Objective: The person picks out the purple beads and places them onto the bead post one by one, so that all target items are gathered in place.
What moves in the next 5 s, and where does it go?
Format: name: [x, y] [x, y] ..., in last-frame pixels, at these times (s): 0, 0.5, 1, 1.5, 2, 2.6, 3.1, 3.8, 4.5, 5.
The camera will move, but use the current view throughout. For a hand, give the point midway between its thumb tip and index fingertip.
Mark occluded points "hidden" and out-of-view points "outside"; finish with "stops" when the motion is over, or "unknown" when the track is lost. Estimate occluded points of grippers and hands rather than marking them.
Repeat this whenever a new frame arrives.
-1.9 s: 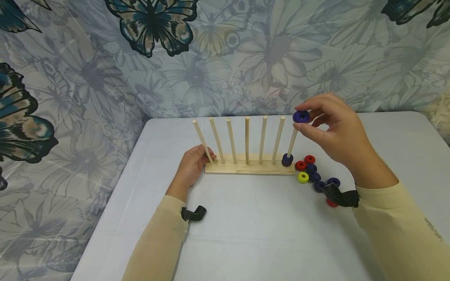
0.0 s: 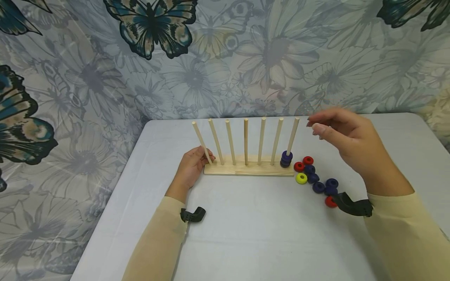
purple ring bead: [332, 183] [332, 183] [332, 183] [332, 183] [332, 183] [332, 183] [333, 181] [330, 176] [332, 174] [332, 172]
right hand: [321, 124] [334, 131] [342, 142] [345, 153] [343, 162] [339, 174] [337, 177] [337, 178] [338, 175] [337, 174]

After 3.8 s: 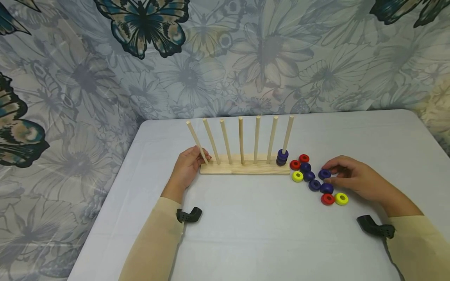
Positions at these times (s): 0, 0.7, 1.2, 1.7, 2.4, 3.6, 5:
purple ring bead: [325, 174] [327, 172] [327, 170] [327, 167] [326, 162] [320, 158] [297, 118]
right hand: [333, 176] [334, 173] [332, 171] [330, 169] [331, 164] [325, 161] [301, 120]

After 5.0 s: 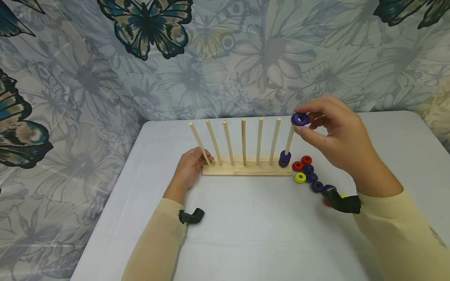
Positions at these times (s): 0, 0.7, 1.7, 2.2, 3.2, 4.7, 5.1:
purple ring bead: [300, 119] [296, 116] [286, 151] stops
right hand: [305, 121] [300, 118] [305, 117] [323, 112] [337, 129] [324, 154] [316, 162]

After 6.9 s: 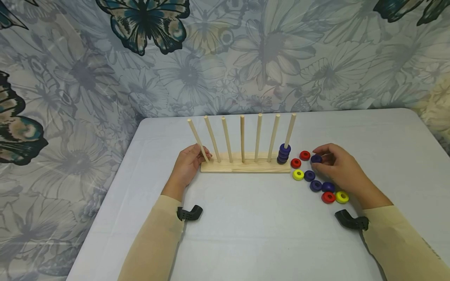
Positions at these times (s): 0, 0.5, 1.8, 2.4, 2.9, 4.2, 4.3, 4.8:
purple ring bead: [316, 159] [319, 155] [320, 148] [324, 145] [318, 134] [296, 113] [296, 114] [287, 144]
right hand: [319, 158] [322, 156] [325, 149] [328, 146] [322, 136] [299, 114] stops

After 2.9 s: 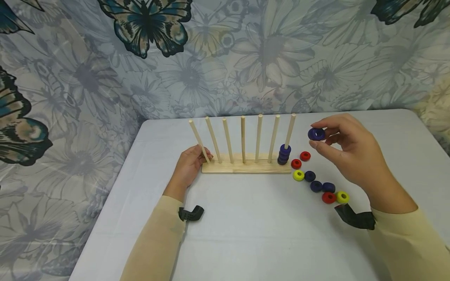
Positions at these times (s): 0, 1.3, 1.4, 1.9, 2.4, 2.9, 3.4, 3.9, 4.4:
purple ring bead: [317, 134] [296, 114] [296, 115] [287, 144] stops
right hand: [321, 136] [299, 115] [299, 115] [300, 116] [304, 114] [318, 113] [326, 121] [330, 134] [328, 149]

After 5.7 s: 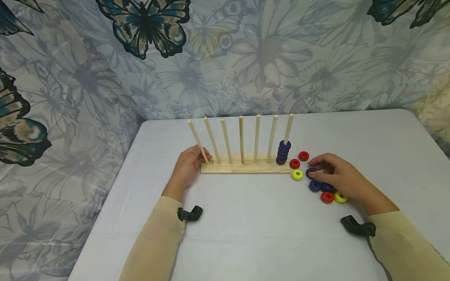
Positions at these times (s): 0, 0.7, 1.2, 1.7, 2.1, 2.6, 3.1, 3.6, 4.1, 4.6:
purple ring bead: [311, 173] [314, 171] [316, 170] [317, 169] [317, 167] [318, 163] [318, 161] [317, 159] [319, 157] [321, 151]
right hand: [316, 169] [317, 171] [318, 171] [319, 170] [319, 168] [319, 164] [320, 162] [321, 161] [323, 158] [324, 153]

